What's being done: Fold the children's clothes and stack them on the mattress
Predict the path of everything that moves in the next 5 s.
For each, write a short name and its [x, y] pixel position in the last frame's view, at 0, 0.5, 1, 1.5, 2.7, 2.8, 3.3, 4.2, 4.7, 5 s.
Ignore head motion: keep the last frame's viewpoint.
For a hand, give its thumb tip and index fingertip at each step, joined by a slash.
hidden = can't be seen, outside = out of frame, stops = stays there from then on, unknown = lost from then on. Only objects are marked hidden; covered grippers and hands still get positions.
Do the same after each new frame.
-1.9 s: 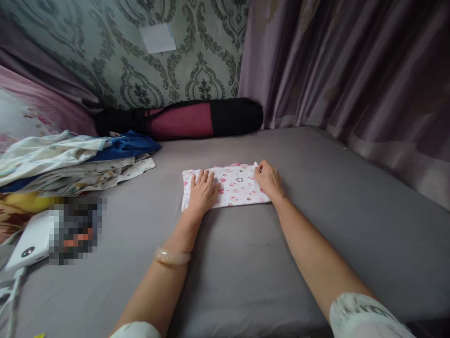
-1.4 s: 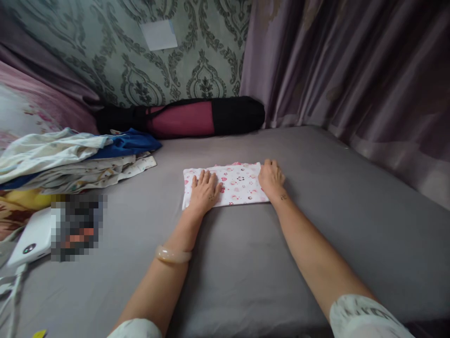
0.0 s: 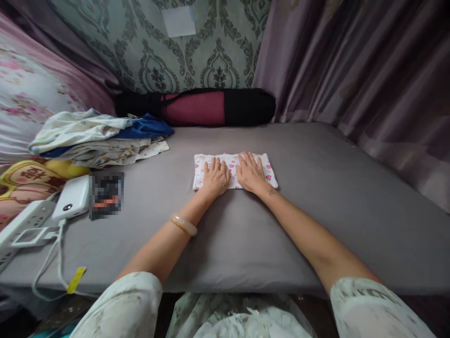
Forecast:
pink-patterned white child's top: [235, 172] [235, 172] [235, 172] [235, 172] [235, 172] [235, 172] [237, 172] [236, 145] [234, 167] [233, 167]
left hand: [229, 171]/[223, 162] [229, 168]/[224, 161] [219, 164]/[214, 157] [215, 165]/[209, 158] [212, 158]/[213, 159] [210, 158]/[212, 159] [212, 163]/[213, 161] [205, 136]/[206, 135] [198, 177]/[211, 174] [193, 182]/[205, 172]
right hand: [239, 167]/[240, 156] [242, 166]/[243, 157] [251, 164]/[252, 156] [238, 164]/[240, 155] [254, 159]/[255, 158] [256, 157]/[256, 160] [257, 161]/[256, 160] [277, 141]/[266, 139] [267, 177]/[254, 178] [273, 184]/[255, 179]

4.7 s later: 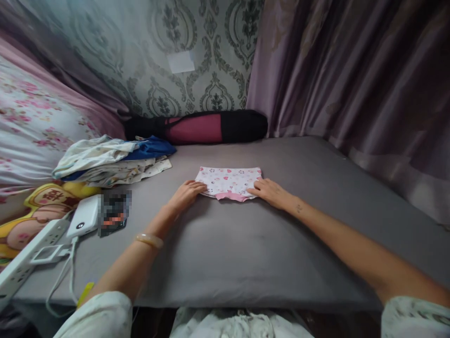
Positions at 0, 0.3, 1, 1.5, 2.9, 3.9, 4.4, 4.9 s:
left hand: [197, 193]/[209, 190] [192, 198]/[204, 188] [194, 185]/[201, 178] [233, 182]/[226, 174] [206, 177]/[208, 170] [188, 174]/[189, 166] [183, 173]/[185, 165] [184, 171]/[185, 162]
right hand: [260, 191]/[248, 193] [266, 198]/[250, 194] [258, 181]/[250, 172] [242, 179]/[247, 170] [222, 178]/[225, 171] [205, 176]/[209, 171] [195, 177]/[199, 169] [198, 173]/[199, 167]

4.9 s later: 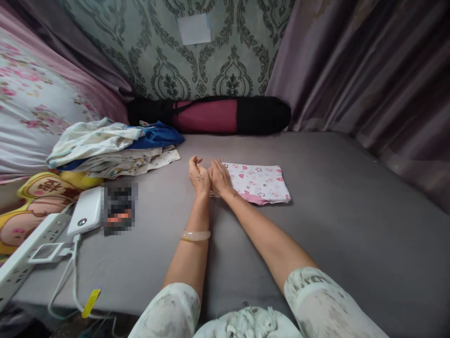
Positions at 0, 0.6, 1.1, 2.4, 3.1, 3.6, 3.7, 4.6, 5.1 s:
pink-patterned white child's top: [246, 183] [246, 183] [246, 183] [246, 183] [246, 184] [246, 187] [246, 187] [404, 212] [438, 222]
left hand: [197, 165]/[197, 155] [239, 179]/[237, 170] [242, 177]/[237, 170] [228, 173]/[220, 167] [216, 177]/[210, 182] [220, 170]/[212, 178] [219, 170]/[213, 178] [360, 193]/[356, 191] [386, 213]/[378, 210]
right hand: [212, 169]/[211, 161] [245, 179]/[244, 167] [248, 177]/[248, 167] [262, 174]/[266, 168] [278, 183]/[276, 181] [278, 185]/[277, 182] [278, 186]/[276, 183] [430, 212]/[425, 208] outside

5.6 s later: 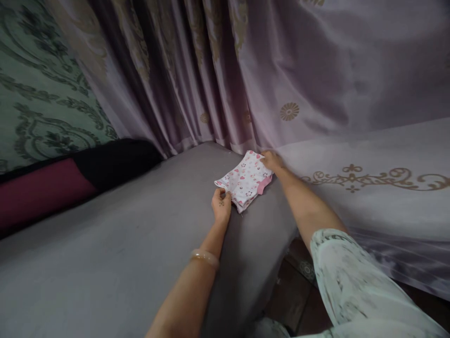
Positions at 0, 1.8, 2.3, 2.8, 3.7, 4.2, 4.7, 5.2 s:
pink-patterned white child's top: [245, 180] [204, 205] stops
left hand: [230, 192]/[228, 192] [89, 291]/[99, 275] outside unknown

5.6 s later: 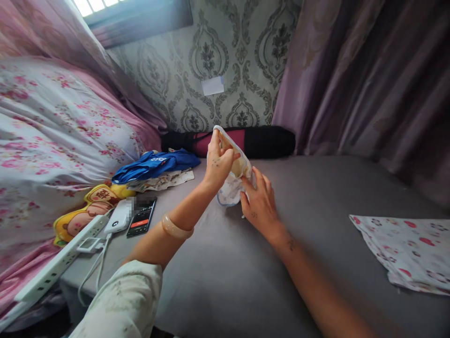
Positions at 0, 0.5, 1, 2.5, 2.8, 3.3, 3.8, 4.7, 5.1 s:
white baby shirt with blue trim: [235, 174] [236, 175] [247, 187] [242, 200] [235, 197] [233, 207] [235, 188] [240, 197] [245, 198]
left hand: [231, 149]/[221, 123] [221, 161]/[211, 142] [225, 172]/[218, 157] [215, 176]/[213, 177] [209, 167]/[208, 169] [202, 164]/[203, 166] [208, 155]/[206, 155] [213, 150]/[210, 157] [217, 154]/[215, 164]
right hand: [244, 193]/[239, 177] [262, 175]/[260, 176] [266, 172]/[271, 166] [273, 174]/[274, 177] [272, 170]/[271, 170] [273, 167]/[276, 170] [270, 158]/[271, 159] [280, 153]/[279, 159] [278, 158]/[279, 164]

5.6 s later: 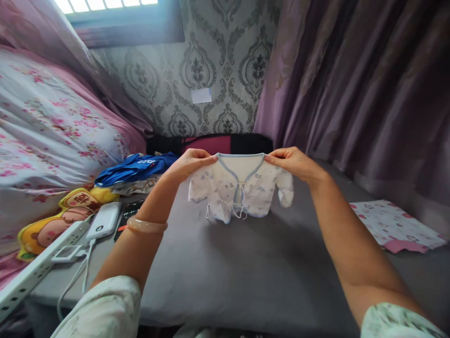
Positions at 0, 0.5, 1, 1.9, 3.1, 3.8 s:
white baby shirt with blue trim: [240, 186] [239, 183] [239, 243] [238, 218] [241, 208] [240, 209]
left hand: [220, 159]/[214, 167] [208, 155]/[208, 155] [212, 182]/[206, 189] [222, 184]/[219, 186] [252, 187]/[251, 184] [249, 189]/[250, 183]
right hand: [264, 160]/[262, 165] [268, 155]/[266, 160] [260, 183]/[261, 189] [249, 186]/[251, 189] [268, 190]/[276, 192] [288, 181]/[286, 182]

